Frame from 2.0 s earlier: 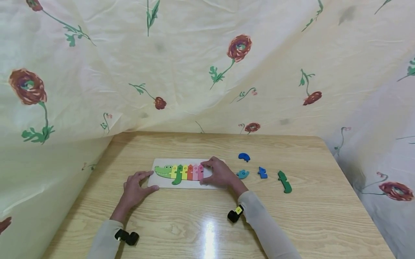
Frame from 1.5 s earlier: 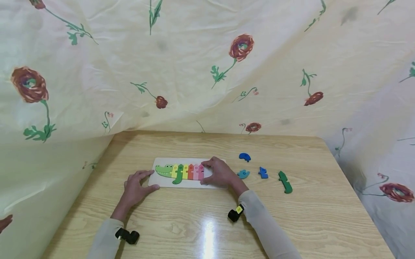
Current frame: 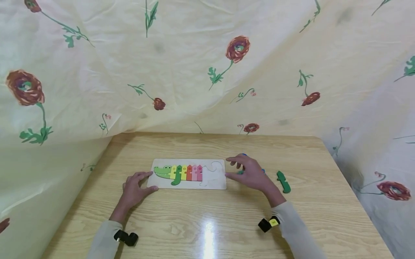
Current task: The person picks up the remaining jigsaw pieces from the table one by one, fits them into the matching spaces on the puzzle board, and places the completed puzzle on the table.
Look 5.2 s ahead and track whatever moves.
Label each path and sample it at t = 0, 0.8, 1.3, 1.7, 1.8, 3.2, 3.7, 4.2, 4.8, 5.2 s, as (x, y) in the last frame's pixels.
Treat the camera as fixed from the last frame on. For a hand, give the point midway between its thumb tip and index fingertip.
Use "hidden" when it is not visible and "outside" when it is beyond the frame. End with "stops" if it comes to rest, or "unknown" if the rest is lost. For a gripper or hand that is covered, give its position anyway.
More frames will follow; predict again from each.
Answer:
dark green crocodile leg puzzle piece: (283, 182) (283, 182) (283, 182) (283, 182) (283, 182) (284, 182) (285, 182) (286, 182) (285, 178) (278, 171)
right hand: (233, 168) (274, 170) (292, 175) (294, 182) (295, 183) (293, 187) (294, 188) (295, 189) (293, 185) (287, 179)

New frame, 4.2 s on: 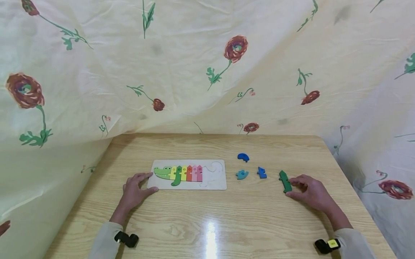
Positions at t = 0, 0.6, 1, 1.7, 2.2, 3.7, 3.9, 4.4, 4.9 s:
dark green crocodile leg puzzle piece: (286, 181) (285, 177) (278, 171) (259, 163) (244, 162) (213, 167) (211, 168) (207, 170) (206, 173)
right hand: (295, 188) (294, 184) (287, 179) (267, 171) (251, 170) (220, 174) (218, 175) (214, 177) (212, 180)

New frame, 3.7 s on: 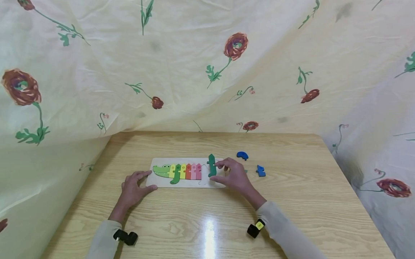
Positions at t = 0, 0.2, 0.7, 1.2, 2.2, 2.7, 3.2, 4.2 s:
dark green crocodile leg puzzle piece: (212, 165) (210, 166) (206, 169) (205, 171) stops
right hand: (219, 173) (217, 173) (213, 176) (211, 178) stops

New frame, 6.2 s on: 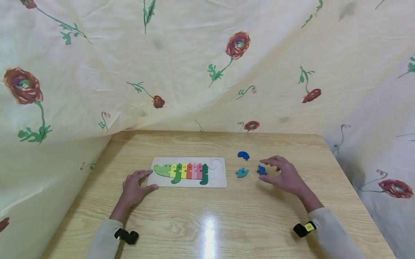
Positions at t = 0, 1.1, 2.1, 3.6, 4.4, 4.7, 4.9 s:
blue crocodile body puzzle piece: (262, 170) (262, 170) (262, 171) (262, 166) (248, 165) (240, 165) (235, 165)
right hand: (267, 170) (271, 172) (270, 172) (269, 168) (255, 167) (248, 167) (243, 167)

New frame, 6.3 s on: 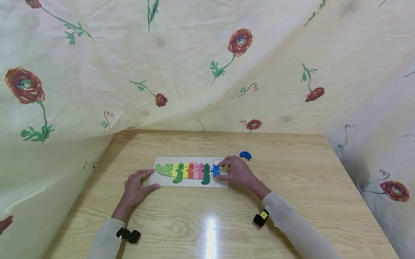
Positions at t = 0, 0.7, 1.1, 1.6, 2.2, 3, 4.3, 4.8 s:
right hand: (223, 173) (221, 171) (220, 170) (220, 170) (220, 172) (241, 163) (252, 169) (250, 170)

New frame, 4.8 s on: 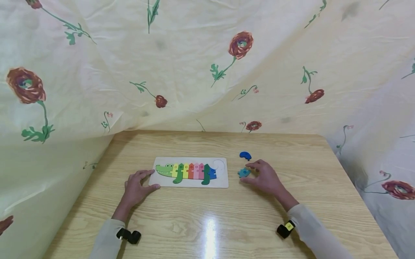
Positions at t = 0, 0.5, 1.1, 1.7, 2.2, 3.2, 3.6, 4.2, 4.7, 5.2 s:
teal crocodile tail puzzle piece: (244, 173) (244, 173) (244, 172) (244, 173) (245, 173) (246, 168) (243, 166) (237, 164) (231, 163) (225, 163)
right hand: (250, 174) (249, 174) (250, 174) (250, 174) (251, 174) (253, 170) (250, 168) (244, 165) (237, 165) (231, 165)

